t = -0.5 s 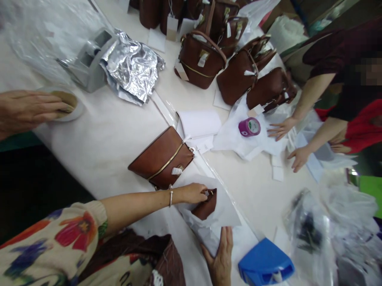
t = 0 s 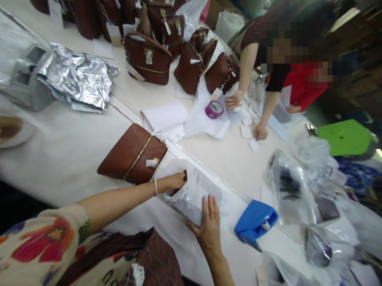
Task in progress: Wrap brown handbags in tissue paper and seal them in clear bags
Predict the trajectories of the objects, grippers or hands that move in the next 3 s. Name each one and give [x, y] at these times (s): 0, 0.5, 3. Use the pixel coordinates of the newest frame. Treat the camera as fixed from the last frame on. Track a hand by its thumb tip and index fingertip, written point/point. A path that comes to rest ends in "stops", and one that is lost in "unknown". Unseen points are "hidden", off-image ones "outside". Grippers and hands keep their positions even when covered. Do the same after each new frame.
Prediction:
brown leather handbag: [191, 195] [221, 244] [236, 232]
white tissue paper wrap: [194, 195] [214, 227] [220, 211]
right hand: [188, 222]/[205, 199] [219, 220]/[210, 200] [198, 192]/[212, 179]

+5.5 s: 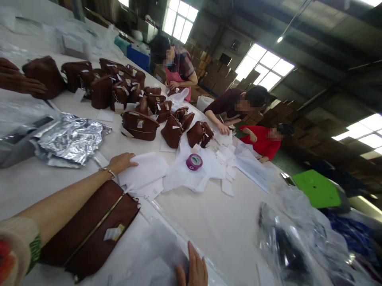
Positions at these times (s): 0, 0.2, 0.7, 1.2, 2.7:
white and brown cardboard sheet: [145, 169] [143, 164] [191, 219] [216, 221] [207, 241]
left hand: [139, 163]/[136, 160] [142, 156]/[137, 152] [192, 200]/[188, 208] [213, 199]/[203, 208] [188, 257]/[183, 261]
right hand: [180, 265]/[193, 245] [187, 247]/[201, 227] [214, 223]/[205, 216] [221, 224]/[223, 236] [214, 242]/[213, 252]

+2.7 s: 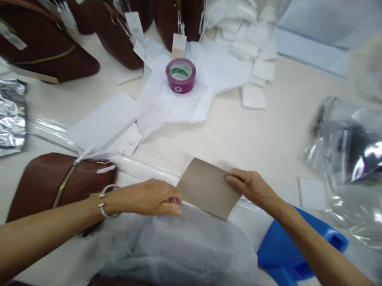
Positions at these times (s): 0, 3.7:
white and brown cardboard sheet: [209, 188] [205, 202]

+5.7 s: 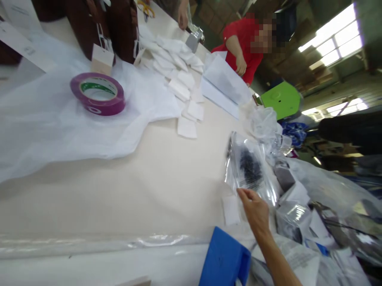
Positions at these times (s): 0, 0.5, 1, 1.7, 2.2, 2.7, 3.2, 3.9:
clear plastic bag: [248, 171] [245, 169] [236, 179] [126, 179] [132, 187] [133, 197] [118, 181] [87, 191]
right hand: [236, 192]/[237, 193] [241, 189]/[242, 193] [217, 171]/[224, 182] [135, 215]/[121, 203] [117, 207]/[122, 217] [131, 194]/[141, 202] [151, 207]/[148, 214] [141, 231]/[139, 226]

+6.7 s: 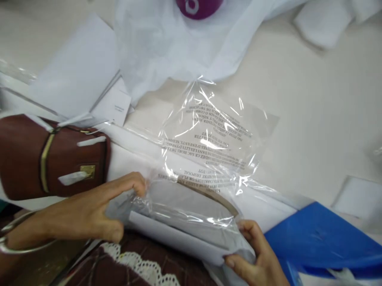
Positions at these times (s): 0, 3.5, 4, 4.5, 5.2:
brown leather handbag: [182, 218] outside hidden hidden hidden
white tissue paper wrap: [179, 213] outside hidden hidden hidden
clear plastic bag: [209, 155] outside hidden hidden hidden
left hand: [126, 217]/[140, 203] [87, 274]/[91, 272] unknown

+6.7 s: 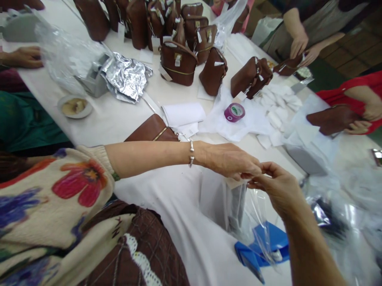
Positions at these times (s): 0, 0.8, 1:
clear plastic bag: [242, 211] [233, 204] [230, 204]
right hand: [248, 170]/[256, 171] [229, 184]/[231, 190] [229, 184]/[230, 187]

